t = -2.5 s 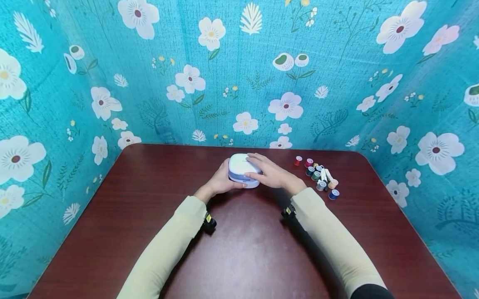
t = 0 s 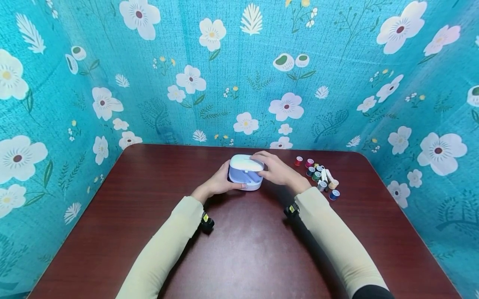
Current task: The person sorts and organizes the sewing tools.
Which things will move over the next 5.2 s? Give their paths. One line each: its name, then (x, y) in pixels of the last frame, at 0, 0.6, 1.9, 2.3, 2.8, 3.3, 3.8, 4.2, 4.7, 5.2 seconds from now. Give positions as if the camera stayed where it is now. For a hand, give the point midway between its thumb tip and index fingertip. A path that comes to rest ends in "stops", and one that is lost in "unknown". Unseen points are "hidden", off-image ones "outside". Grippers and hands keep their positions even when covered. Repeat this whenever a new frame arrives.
right hand: (257, 166) (258, 163) (265, 154) (265, 151) (266, 148) (266, 146) (266, 145) (267, 144) stops

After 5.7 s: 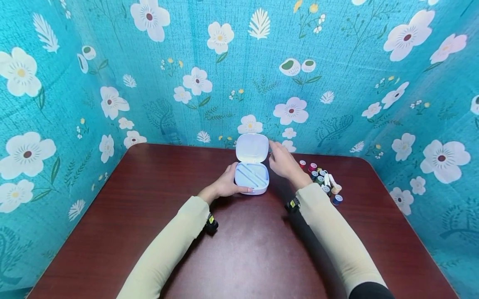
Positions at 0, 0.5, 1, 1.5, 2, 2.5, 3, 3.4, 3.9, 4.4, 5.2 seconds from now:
right hand: (274, 147) (272, 153) (266, 158) (260, 165) (255, 174) (252, 175) (254, 176) (252, 175) (253, 175) stops

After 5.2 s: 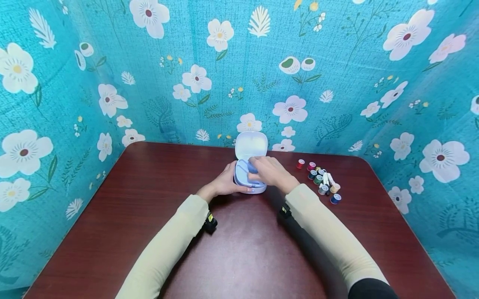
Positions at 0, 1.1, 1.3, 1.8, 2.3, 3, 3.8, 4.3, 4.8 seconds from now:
light blue insert tray: (251, 173) (255, 175) (256, 176) (256, 182) (256, 186) (256, 191) (257, 203) (258, 209) (256, 217)
right hand: (254, 171) (258, 170) (258, 172) (257, 178) (256, 181) (256, 186) (257, 198) (257, 205) (257, 215)

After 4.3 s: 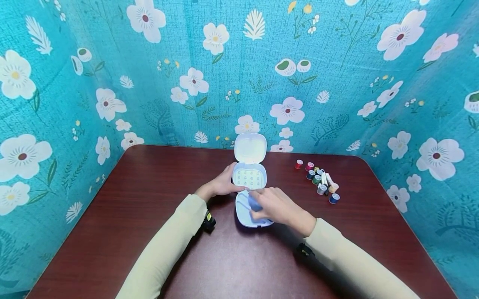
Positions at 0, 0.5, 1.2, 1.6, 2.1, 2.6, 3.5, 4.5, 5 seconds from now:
light blue insert tray: (254, 209) (253, 217) (251, 224) stops
right hand: (254, 205) (255, 215) (250, 221) (250, 221) (249, 221) (252, 220) (262, 205) (283, 191) (295, 187)

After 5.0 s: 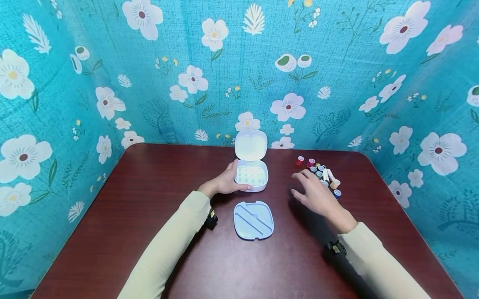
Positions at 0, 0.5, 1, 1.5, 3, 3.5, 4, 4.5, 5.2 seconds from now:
gray thread spool: (323, 186) (323, 186) (323, 186) (322, 187) (305, 187) (299, 182) (293, 178) (288, 176) (282, 174)
right hand: (296, 184) (319, 179) (326, 181) (325, 184) (309, 184) (302, 178) (296, 174) (292, 172) (285, 170)

